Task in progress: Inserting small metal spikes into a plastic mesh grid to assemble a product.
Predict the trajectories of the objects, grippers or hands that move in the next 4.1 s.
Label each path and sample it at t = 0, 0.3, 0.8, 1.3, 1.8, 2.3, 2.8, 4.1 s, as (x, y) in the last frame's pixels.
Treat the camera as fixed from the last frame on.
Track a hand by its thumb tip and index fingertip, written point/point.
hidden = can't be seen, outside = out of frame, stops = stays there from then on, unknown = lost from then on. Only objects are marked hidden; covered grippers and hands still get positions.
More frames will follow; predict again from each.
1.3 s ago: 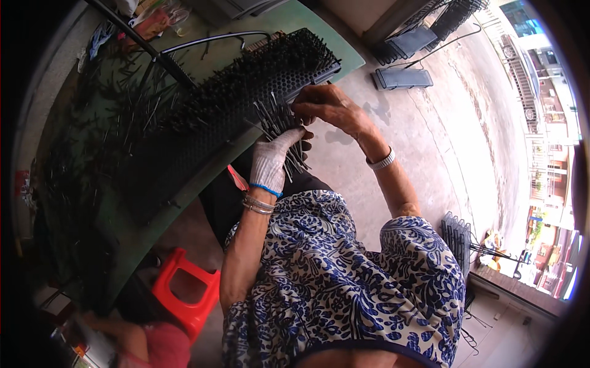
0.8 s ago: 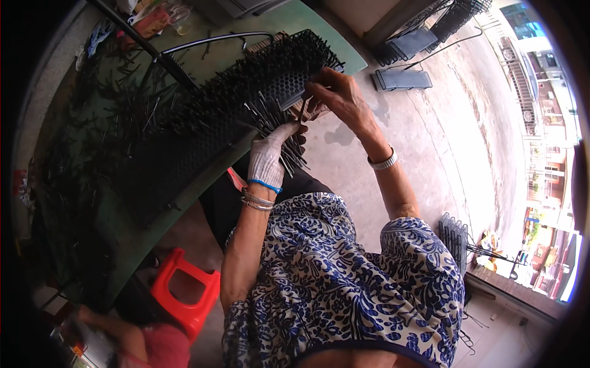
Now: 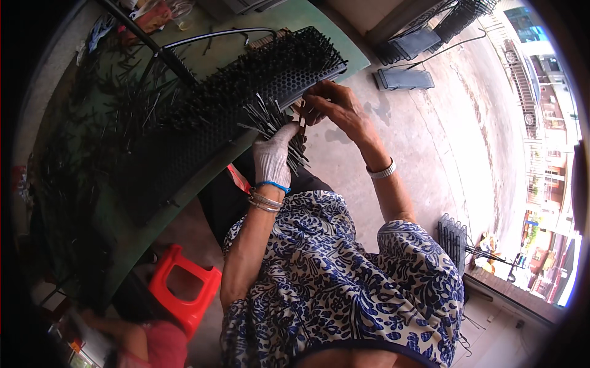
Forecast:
bundle of thin dark metal spikes: (278, 132) (278, 132) (278, 132) (284, 136) (285, 136) (291, 135) (290, 136) (286, 136)
single dark metal spike: (302, 112) (301, 114) (309, 99) hidden hidden hidden hidden hidden
left hand: (297, 125)/(292, 120) (296, 126)/(290, 120) (289, 119)/(290, 116) (293, 121)/(293, 119) (298, 124)/(300, 126) (306, 130)/(308, 132) (307, 132)/(308, 138) (298, 127)/(302, 129)
right hand: (309, 95)/(307, 97) (305, 100)/(304, 103) (323, 76)/(322, 76) (321, 47)/(325, 46) (310, 43)/(314, 41) (302, 58)/(301, 51) (306, 55)/(312, 49) (319, 54)/(320, 52)

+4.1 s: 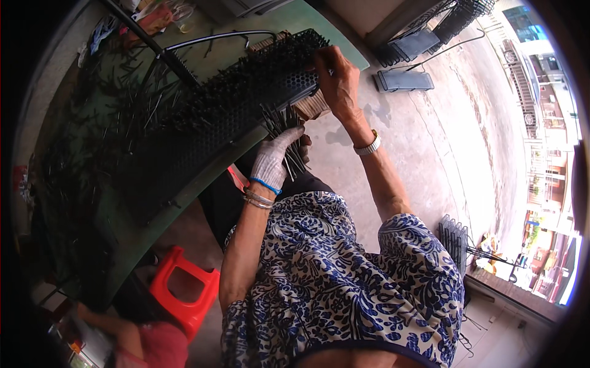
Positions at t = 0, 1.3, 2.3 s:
left hand: (299, 128)/(302, 130) (292, 123)/(294, 122) (290, 120)/(296, 118)
right hand: (318, 56)/(319, 54) (296, 114)/(293, 112) (331, 62)/(334, 59)

